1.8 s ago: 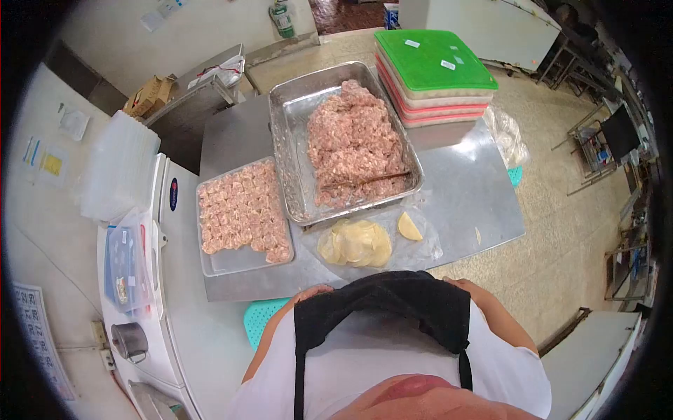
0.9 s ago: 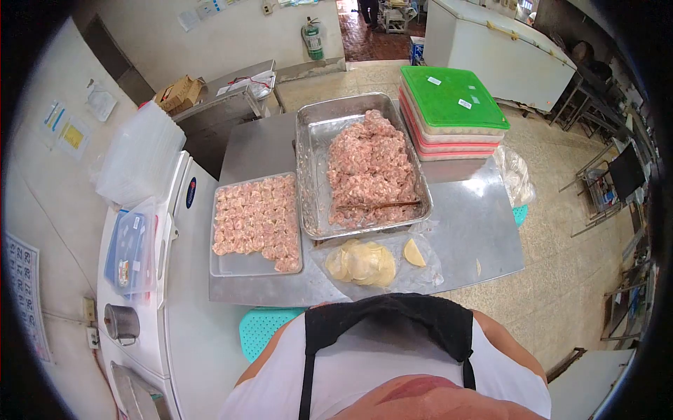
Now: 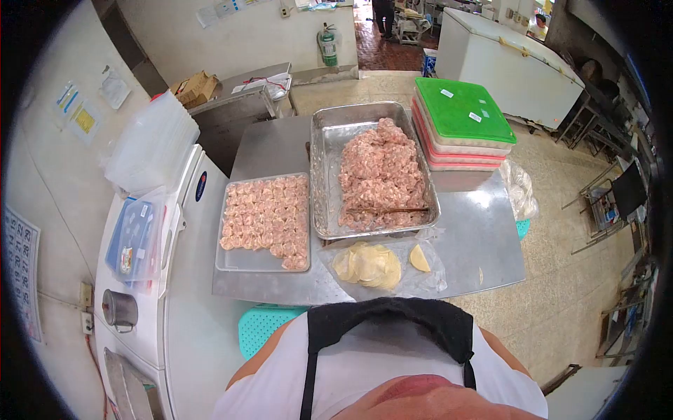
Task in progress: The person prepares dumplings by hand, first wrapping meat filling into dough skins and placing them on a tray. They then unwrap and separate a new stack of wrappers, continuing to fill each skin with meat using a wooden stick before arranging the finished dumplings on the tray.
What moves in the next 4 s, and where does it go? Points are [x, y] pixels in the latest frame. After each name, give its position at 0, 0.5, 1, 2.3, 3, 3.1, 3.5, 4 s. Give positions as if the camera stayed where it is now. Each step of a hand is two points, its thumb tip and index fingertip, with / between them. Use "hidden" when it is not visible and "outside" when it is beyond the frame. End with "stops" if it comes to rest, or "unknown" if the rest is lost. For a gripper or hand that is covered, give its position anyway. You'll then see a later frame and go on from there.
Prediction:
left hand: [319, 322]/[325, 309] [310, 326]/[317, 311] [310, 325]/[316, 309] [335, 271]/[340, 252] [339, 310]/[347, 293] [337, 312]/[346, 296] [337, 316]/[342, 299] [343, 272]/[338, 260]
right hand: [452, 318]/[446, 327] [446, 323]/[440, 327] [442, 313]/[436, 313] [474, 338]/[458, 347] [473, 322]/[457, 338] [469, 320]/[454, 337] [471, 317]/[460, 334] [494, 286]/[495, 297]

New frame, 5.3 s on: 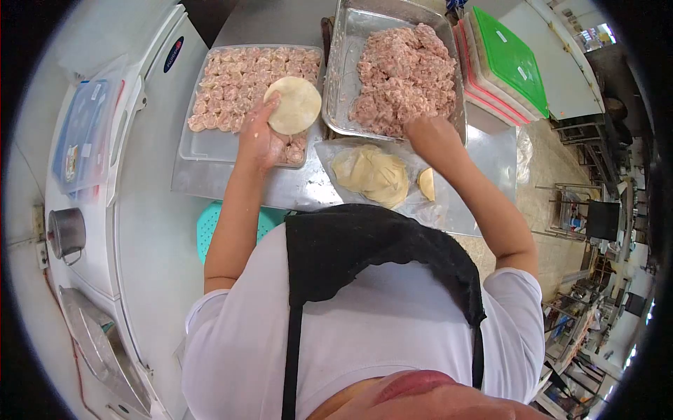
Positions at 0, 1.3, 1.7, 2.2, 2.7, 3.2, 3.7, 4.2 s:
wooden spreading stick: hidden [400, 116] [408, 119] [424, 108] [440, 117] [486, 126] [478, 124] [503, 140]
round dumpling wrapper: [293, 105] [299, 185] [312, 161] [364, 109] [390, 96] [444, 107] [420, 106] [375, 129]
left hand: [277, 94]/[286, 86] [289, 177]/[283, 165] [304, 154]/[297, 141] [344, 88]/[359, 83] [353, 65]/[389, 67] [458, 114]/[441, 68] [431, 116]/[421, 104] [390, 139]/[385, 102]
right hand: [416, 128]/[418, 130] [413, 116]/[414, 116] [416, 115]/[419, 123] [436, 116]/[430, 120] [459, 130]/[457, 117] [498, 132]/[484, 123] [479, 133]/[474, 119] [509, 150]/[503, 144]

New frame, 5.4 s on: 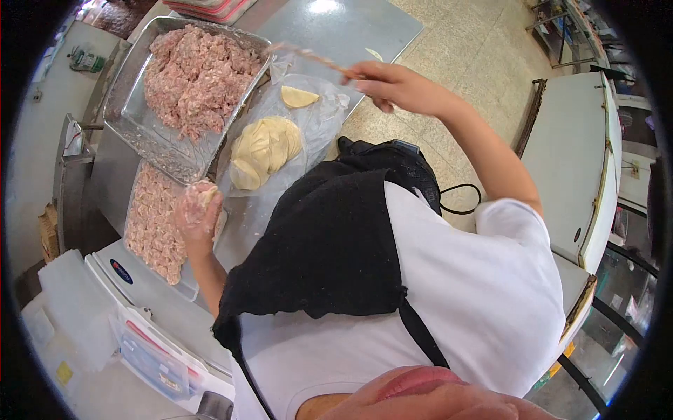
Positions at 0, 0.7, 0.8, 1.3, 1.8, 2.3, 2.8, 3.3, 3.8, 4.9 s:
wooden spreading stick: [326, 63] [424, 71] [415, 70] [366, 72] [322, 69] [236, 19] [218, 65] [216, 58] [201, 56] [215, 158]
round dumpling wrapper: [203, 196] [203, 171] [203, 173] [198, 187] [204, 196] [190, 119] [191, 99] [194, 105] [184, 123] [191, 259]
left hand: [217, 193]/[207, 185] [214, 166]/[206, 160] [214, 169]/[204, 163] [211, 182]/[200, 175] [217, 190]/[206, 185] [199, 112]/[182, 102] [205, 93]/[194, 98] [218, 90]/[190, 89] [202, 99]/[169, 104] [199, 262]/[178, 258]
right hand: [358, 83]/[347, 85] [420, 81]/[414, 91] [410, 84]/[406, 94] [377, 102]/[376, 108] [345, 87]/[349, 90] [250, 10]/[245, 13] [233, 50]/[223, 51] [232, 47]/[222, 55] [230, 29]/[221, 34] [230, 154]/[227, 148]

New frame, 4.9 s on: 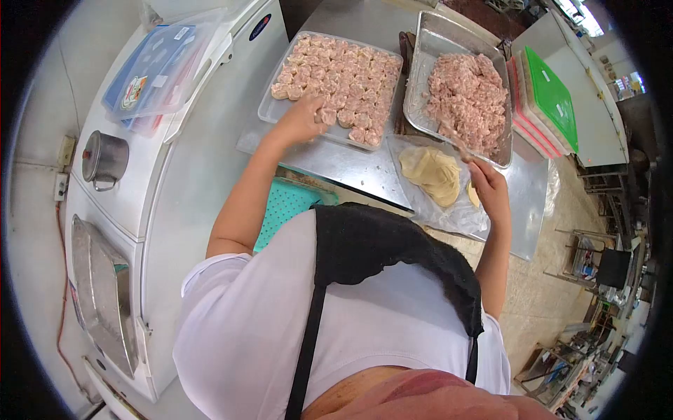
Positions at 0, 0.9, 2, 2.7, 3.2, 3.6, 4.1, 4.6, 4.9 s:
wooden spreading stick: [461, 149] [509, 161] hidden [464, 142] [477, 150] [487, 156] [484, 150] [489, 130] [498, 128]
folded dumpling wrapper: [472, 194] [472, 194] [463, 157] [424, 127] [451, 153] [444, 130] [435, 131] [460, 104] [462, 103]
left hand: [326, 125]/[323, 100] [365, 124]/[361, 100] [468, 149]/[464, 149] [428, 107]/[430, 104] [461, 142]/[458, 139] [446, 116]/[449, 116] [438, 115]/[442, 111] [445, 73]/[465, 80] [454, 69]/[472, 83]
right hand: [471, 164]/[466, 157] [523, 167]/[528, 172] [498, 154]/[497, 154] [479, 147]/[482, 151] [500, 149]/[503, 151] [506, 158]/[511, 161] [498, 153]/[496, 158] [503, 144]/[499, 139] [513, 144]/[513, 138]

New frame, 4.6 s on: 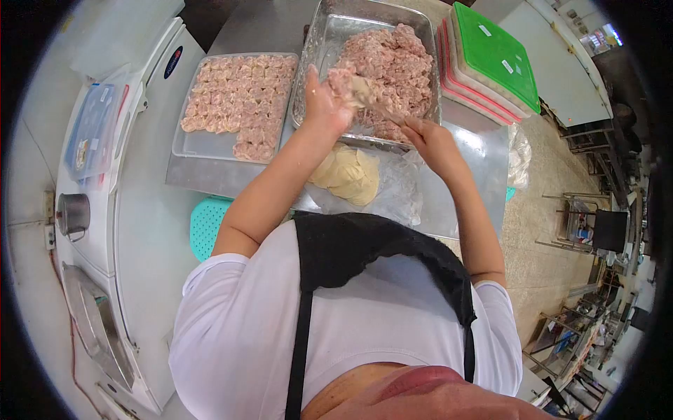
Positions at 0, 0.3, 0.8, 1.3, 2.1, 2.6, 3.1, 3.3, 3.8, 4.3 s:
wooden spreading stick: [387, 112] [393, 107] [428, 101] [423, 108] [424, 118] [379, 127] [341, 137] [342, 142] [368, 104] [423, 121]
folded dumpling wrapper: [352, 90] [351, 89] [387, 90] [368, 98] [374, 108] [288, 112] [213, 136] [228, 137] hidden hidden
left hand: [315, 64]/[346, 62] [315, 58]/[352, 63] [402, 98]/[385, 58] [390, 115]/[381, 98] [395, 123]/[386, 103] [316, 129]/[308, 101] [220, 143]/[210, 120] [232, 140]/[220, 115] [238, 134]/[220, 101] [380, 164]/[383, 138]
right hand: [406, 124]/[405, 119] [416, 123]/[418, 114] [449, 117]/[442, 125] [442, 115]/[439, 105] [452, 128]/[447, 118] [395, 133]/[393, 119] [354, 156]/[354, 149] [351, 158]/[352, 149] [391, 141]/[389, 133] [438, 123]/[437, 119]

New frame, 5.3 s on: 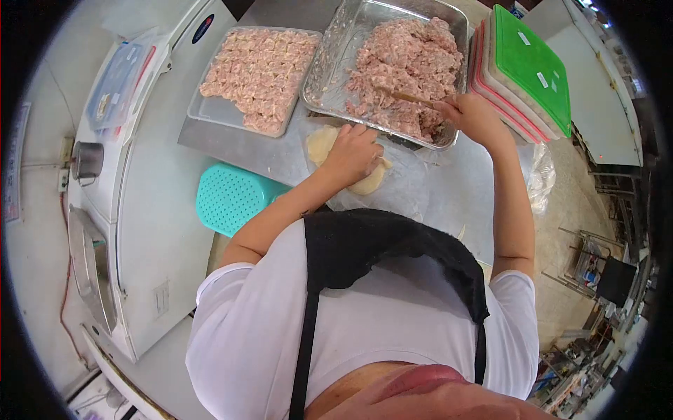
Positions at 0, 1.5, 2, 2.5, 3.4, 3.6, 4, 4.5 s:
wooden spreading stick: [414, 99] [404, 105] [348, 110] [387, 76] [371, 88] [387, 93] [383, 74] [379, 78]
round dumpling wrapper: hidden [352, 134] [340, 137] [350, 90] [346, 70] [329, 69] [359, 66] [352, 63]
left hand: [377, 159]/[376, 152] [345, 115]/[356, 113] [341, 125]/[336, 121] [330, 65]/[349, 58] [307, 36]/[348, 33] [296, 35]/[334, 34] [301, 32]/[356, 30] [311, 22]/[351, 33]
right hand: [438, 103]/[451, 108] [411, 100]/[417, 107] [367, 116]/[376, 114] [397, 84]/[387, 96] [391, 108]/[388, 103] [410, 112]/[409, 103] [408, 94]/[408, 85] [414, 105]/[417, 95]

